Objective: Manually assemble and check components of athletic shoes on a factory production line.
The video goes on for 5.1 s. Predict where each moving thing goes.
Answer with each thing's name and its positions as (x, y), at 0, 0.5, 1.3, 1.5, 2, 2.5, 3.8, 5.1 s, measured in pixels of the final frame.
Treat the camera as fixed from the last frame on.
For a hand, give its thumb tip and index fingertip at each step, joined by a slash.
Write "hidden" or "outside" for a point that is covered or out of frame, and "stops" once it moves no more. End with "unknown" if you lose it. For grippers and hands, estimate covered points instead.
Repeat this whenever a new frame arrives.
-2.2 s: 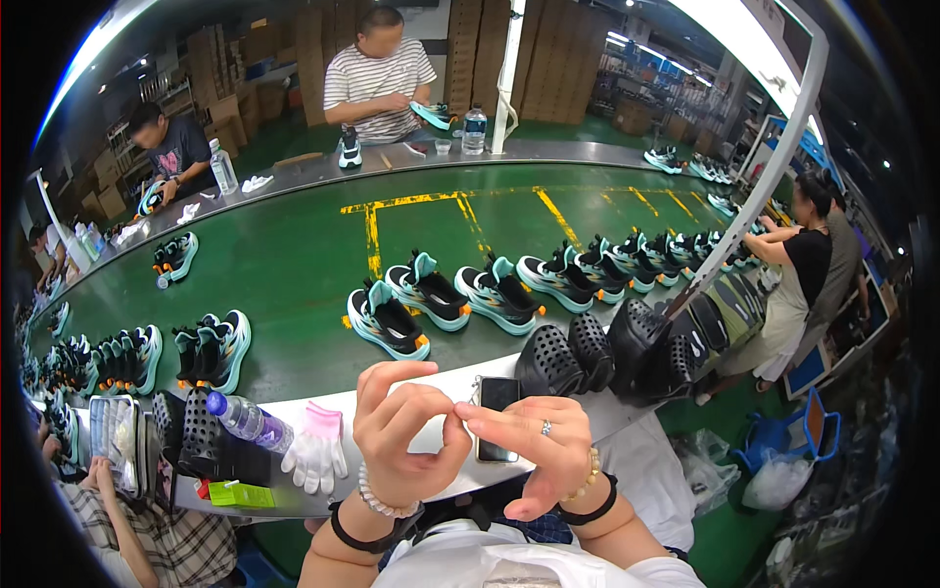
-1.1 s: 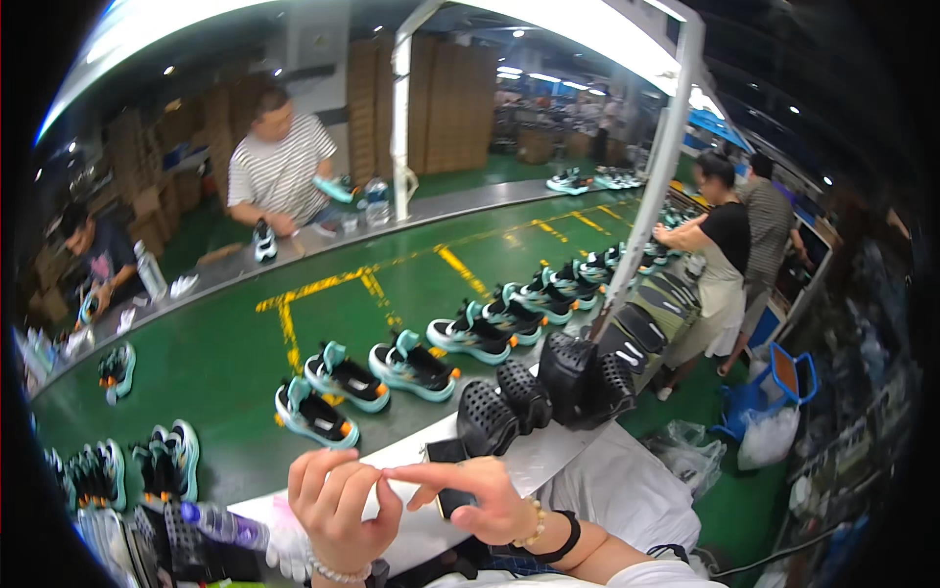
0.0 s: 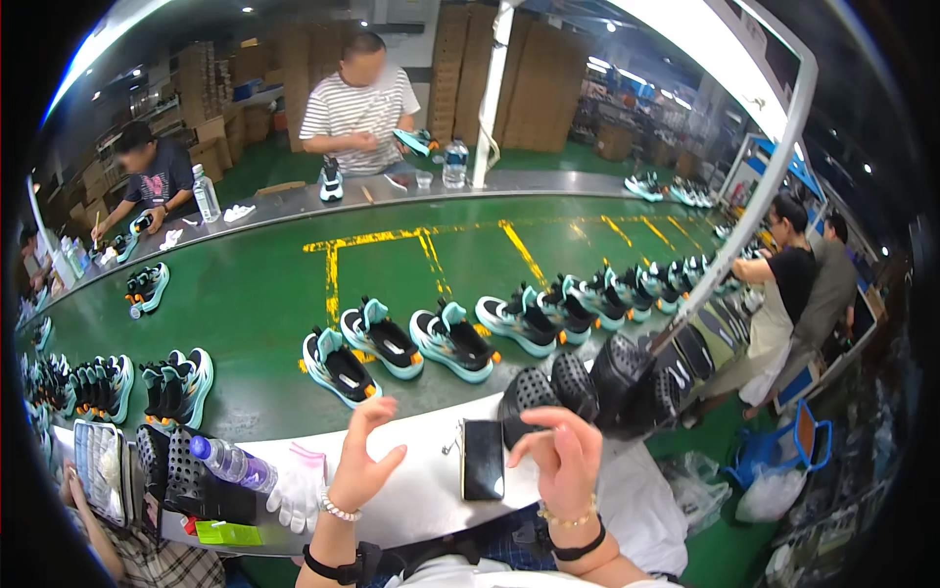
black and mint sneaker: (339, 367) (345, 352) (403, 363) (410, 363) (396, 367) (397, 370) (383, 361) (379, 363)
black and mint sneaker: (382, 341) (382, 341) (431, 344) stops
black perforated shoe insert: hidden (577, 378) (543, 371) (451, 358) hidden hidden hidden hidden
left hand: (403, 445)/(397, 419) (376, 377)/(361, 378) (394, 348)/(359, 323) (402, 328)/(396, 329) (392, 334)/(388, 335) (390, 347)/(384, 344) (368, 368)/(353, 335) (415, 374)/(410, 362)
right hand: (564, 427)/(519, 418) (564, 405)/(582, 393) (541, 389)/(577, 395) (454, 367)/(488, 364) (393, 361)/(413, 355) (395, 357)/(400, 364) (378, 413)/(388, 390) (578, 352)/(592, 341)

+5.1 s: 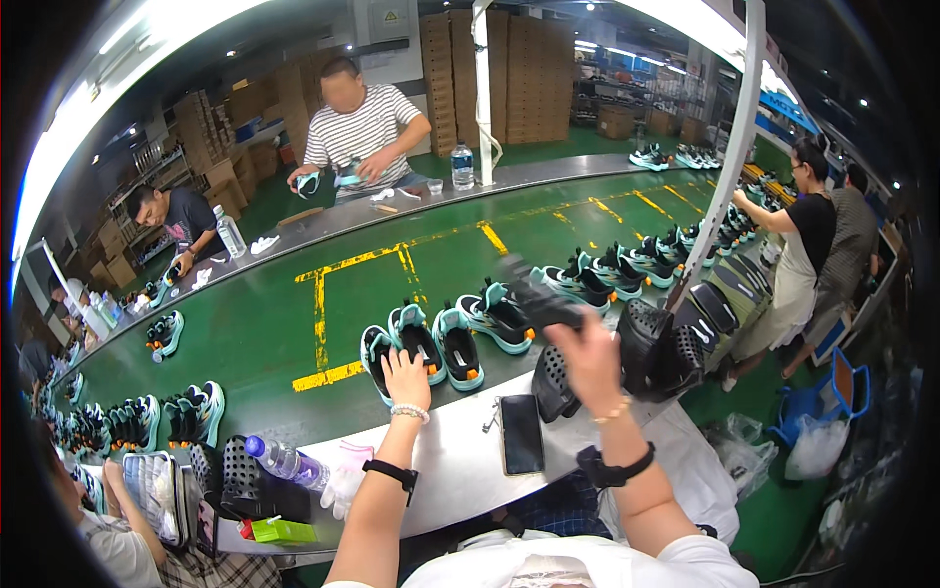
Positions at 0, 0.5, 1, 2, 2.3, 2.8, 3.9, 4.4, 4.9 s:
black and mint sneaker: (382, 363) (363, 364) stops
black and mint sneaker: (419, 343) (406, 357) stops
black perforated shoe insert: (540, 298) (408, 350) hidden hidden hidden hidden hidden hidden hidden
black perforated shoe insert: hidden hidden hidden hidden hidden (575, 362) (457, 354) hidden hidden
left hand: (419, 370)/(413, 360) (415, 392)/(412, 373) (408, 400)/(404, 383) (396, 361)/(369, 331) (398, 365)/(366, 343) (412, 348)/(382, 323) (440, 327)/(431, 333) (448, 332)/(440, 342) (463, 353)/(433, 321)
right hand: (550, 329)/(566, 317) (409, 356)/(423, 350) (404, 352)/(406, 355) (402, 412)/(401, 384) (440, 405)/(438, 380) (582, 369)/(605, 369) (448, 341)/(465, 336) (452, 341)/(457, 348) (457, 381)/(466, 367)

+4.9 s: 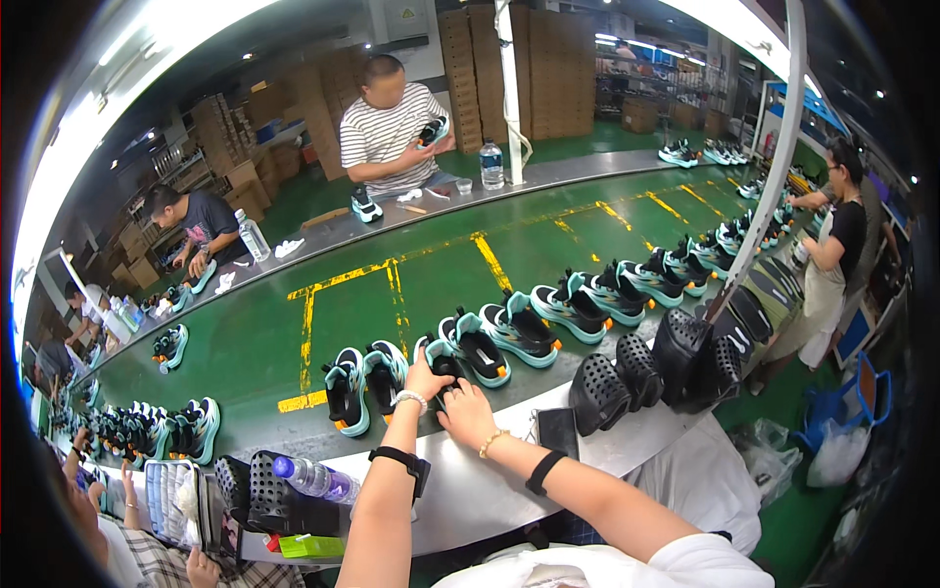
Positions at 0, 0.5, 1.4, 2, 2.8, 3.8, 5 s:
black and mint sneaker: (441, 370) (435, 372) (435, 377) (435, 374) (417, 375) stops
black and mint sneaker: (476, 350) (476, 350) (476, 350) (476, 361) (467, 360) (461, 364) (456, 359)
black perforated shoe insert: hidden hidden (643, 356) (650, 330) hidden hidden hidden
left hand: (451, 380)/(421, 344) (445, 383)/(411, 354) (434, 364)/(403, 336) (492, 394)/(483, 381) (485, 398)/(474, 390) (472, 360)/(442, 341) (535, 354)/(511, 334)
right hand: (440, 413)/(450, 398) (444, 421)/(444, 400) (645, 364)/(661, 344) (644, 352)/(663, 331) (472, 364)/(475, 362) (465, 404)/(476, 394) (650, 364)/(671, 362)

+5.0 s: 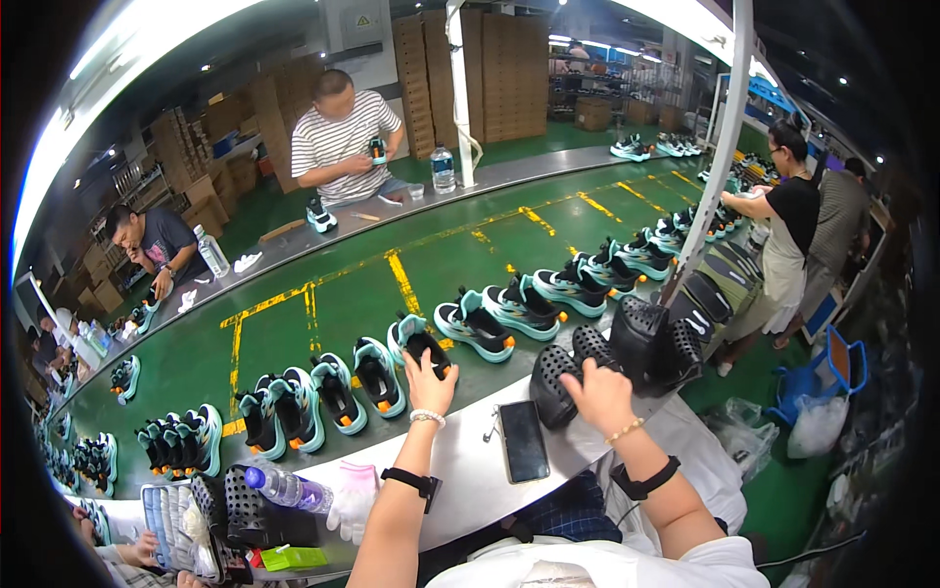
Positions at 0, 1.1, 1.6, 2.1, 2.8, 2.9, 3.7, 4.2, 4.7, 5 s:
black and mint sneaker: (420, 347) (442, 368) (439, 363) (442, 357) (442, 357) (441, 355) (441, 348) (431, 352) stops
black perforated shoe insert: (557, 379) (447, 370) hidden hidden hidden hidden hidden hidden hidden hidden
black perforated shoe insert: hidden hidden hidden hidden hidden hidden (620, 335) (529, 326) hidden hidden
left hand: (450, 370)/(425, 350) (427, 344)/(425, 355) (427, 346)/(423, 351) (456, 369)/(430, 342) (436, 369)/(426, 358) (439, 373)/(425, 360) (487, 342)/(472, 323) (480, 372)/(474, 358) (478, 375)/(468, 370) (478, 375)/(467, 372)
right hand: (564, 378)/(590, 375) (437, 358)/(450, 354) (433, 348)/(442, 356) (445, 397)/(455, 385) (443, 404)/(450, 391) (448, 401)/(451, 384) (616, 358)/(637, 331) (538, 343)/(553, 317) (466, 338)/(467, 341) (461, 337)/(462, 340)

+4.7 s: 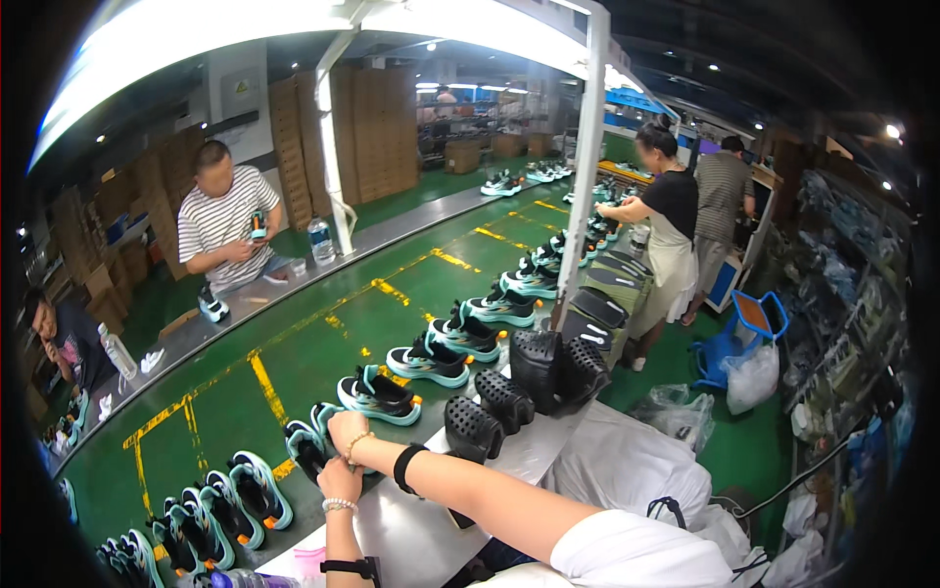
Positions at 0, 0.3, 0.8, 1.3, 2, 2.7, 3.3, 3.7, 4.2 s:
black perforated shoe insert: hidden hidden hidden hidden hidden (493, 403) (501, 382) (414, 397) hidden
left hand: (361, 464)/(350, 460) (359, 465)/(349, 463) (337, 461)/(325, 446) (351, 435)/(314, 403) (338, 442)/(312, 420) (338, 429)/(302, 412) (407, 424)/(404, 415) (376, 384)/(368, 388) (371, 391)/(365, 401)
right hand: (339, 428)/(341, 431) (336, 427)/(339, 429) (350, 461)/(357, 453) (355, 468)/(355, 453) (350, 476)/(350, 456) (499, 411)/(522, 404) (503, 393)/(530, 383) (414, 392)/(436, 391) (377, 408)/(386, 411)

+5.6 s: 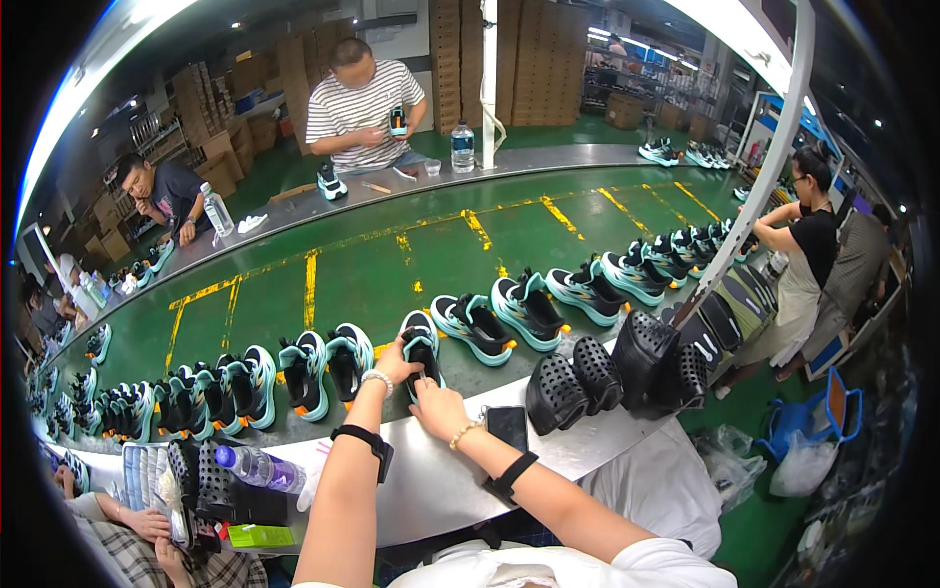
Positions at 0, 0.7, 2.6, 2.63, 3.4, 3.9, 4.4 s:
left hand: (423, 368)/(406, 343) (420, 357)/(400, 336) (474, 371)/(465, 366) (477, 369)/(468, 364) (474, 337)/(445, 307) (466, 344)/(441, 319) (474, 343)/(441, 315)
right hand: (413, 408)/(421, 391) (602, 377)/(626, 355) (462, 342)/(466, 336) (465, 342)/(471, 335) (470, 375)/(477, 365) stops

